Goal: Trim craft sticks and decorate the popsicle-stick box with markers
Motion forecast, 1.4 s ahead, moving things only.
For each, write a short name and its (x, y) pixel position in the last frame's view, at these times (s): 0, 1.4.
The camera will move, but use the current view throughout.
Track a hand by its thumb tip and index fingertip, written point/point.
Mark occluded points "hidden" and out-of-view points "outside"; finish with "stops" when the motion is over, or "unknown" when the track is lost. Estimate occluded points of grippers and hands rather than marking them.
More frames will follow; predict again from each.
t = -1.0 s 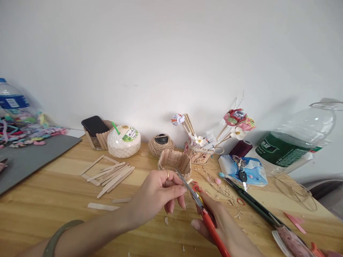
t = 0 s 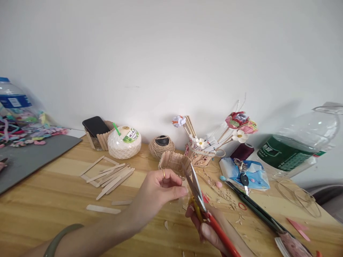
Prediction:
short wooden craft stick piece: (185, 191) (185, 200)
left hand: (190, 190)/(182, 189) (194, 194)/(180, 196)
right hand: (199, 224)/(187, 220) (189, 231)/(177, 206)

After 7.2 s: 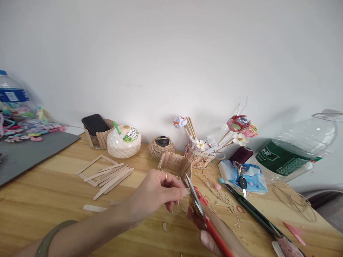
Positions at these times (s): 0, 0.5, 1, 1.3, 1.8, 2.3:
short wooden craft stick piece: (186, 191) (184, 191) (179, 183) (179, 185) stops
left hand: (190, 193)/(186, 197) (186, 192)/(183, 195) (189, 183)/(185, 192) (187, 185)/(183, 202) stops

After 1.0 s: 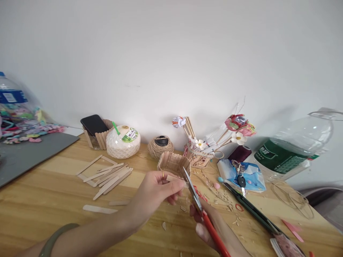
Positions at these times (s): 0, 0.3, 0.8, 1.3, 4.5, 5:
large scissors with red and yellow handles: (202, 212) (201, 213) (201, 215) (201, 215) (225, 194) (199, 209)
left hand: (188, 181)/(183, 191) (186, 183)/(182, 201) stops
right hand: (187, 217)/(186, 214) (194, 224)/(188, 218) (192, 227)/(186, 218) (194, 226)/(189, 221) (213, 188)/(214, 206) (199, 218)/(191, 223)

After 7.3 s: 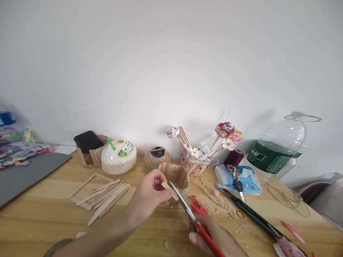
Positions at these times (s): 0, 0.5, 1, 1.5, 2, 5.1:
large scissors with red and yellow handles: (196, 223) (206, 207) (201, 234) (196, 241) (198, 227) hidden
short wooden craft stick piece: (170, 191) (171, 185) (174, 214) (178, 229) (182, 210) (181, 209)
left hand: (173, 191)/(165, 183) (175, 184)/(174, 182) (179, 212)/(169, 210) (184, 225)/(173, 220) (186, 202)/(176, 202) (184, 203)/(177, 199)
right hand: (187, 234)/(197, 239) (201, 208)/(203, 228) (200, 255)/(189, 256) outside/(182, 255) (191, 239)/(188, 241) unknown

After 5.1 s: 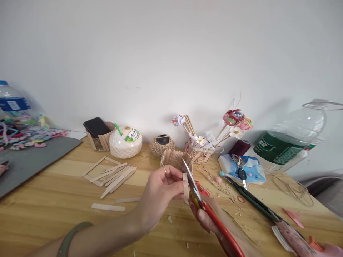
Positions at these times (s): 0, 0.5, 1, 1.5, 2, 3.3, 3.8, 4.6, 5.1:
large scissors with red and yellow handles: hidden (204, 204) (207, 200) (210, 196) (204, 202) (203, 206) (203, 206) (205, 207) (206, 208)
short wooden craft stick piece: (186, 188) (185, 186) (182, 186) (180, 169) (185, 176) (186, 180) stops
left hand: (189, 183)/(182, 179) (189, 182)/(183, 180) (188, 183)/(184, 179) (184, 171)/(181, 170) (187, 178)/(184, 177) (189, 181)/(188, 184) (189, 181)/(189, 183) (190, 183)/(187, 188) (190, 184)/(187, 189)

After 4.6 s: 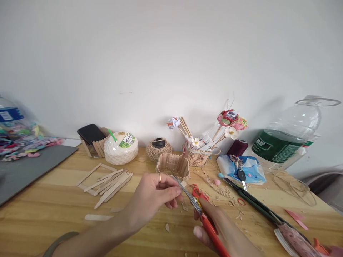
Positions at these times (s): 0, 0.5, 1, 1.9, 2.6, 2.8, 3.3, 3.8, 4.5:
large scissors with red and yellow handles: (201, 213) (202, 215) (201, 211) (200, 215) (202, 216) (199, 213) (196, 215) (202, 224) (205, 247)
short wooden craft stick piece: (181, 186) (181, 187) (182, 187) (183, 186) (182, 187) (180, 187) (179, 188) (184, 196) (183, 217)
left hand: (183, 188)/(182, 194) (184, 190)/(181, 195) (183, 187)/(181, 189) (184, 188)/(183, 192) (184, 190)/(181, 194) (182, 190)/(180, 195) (182, 193)/(179, 197) (185, 199)/(182, 204) (186, 223)/(181, 227)
right hand: (191, 223)/(194, 223) (192, 224)/(199, 225) (190, 222)/(192, 216) (187, 225)/(197, 220) (187, 221)/(199, 226) (187, 222)/(194, 223) (186, 223)/(188, 216) (191, 230)/(197, 232) outside

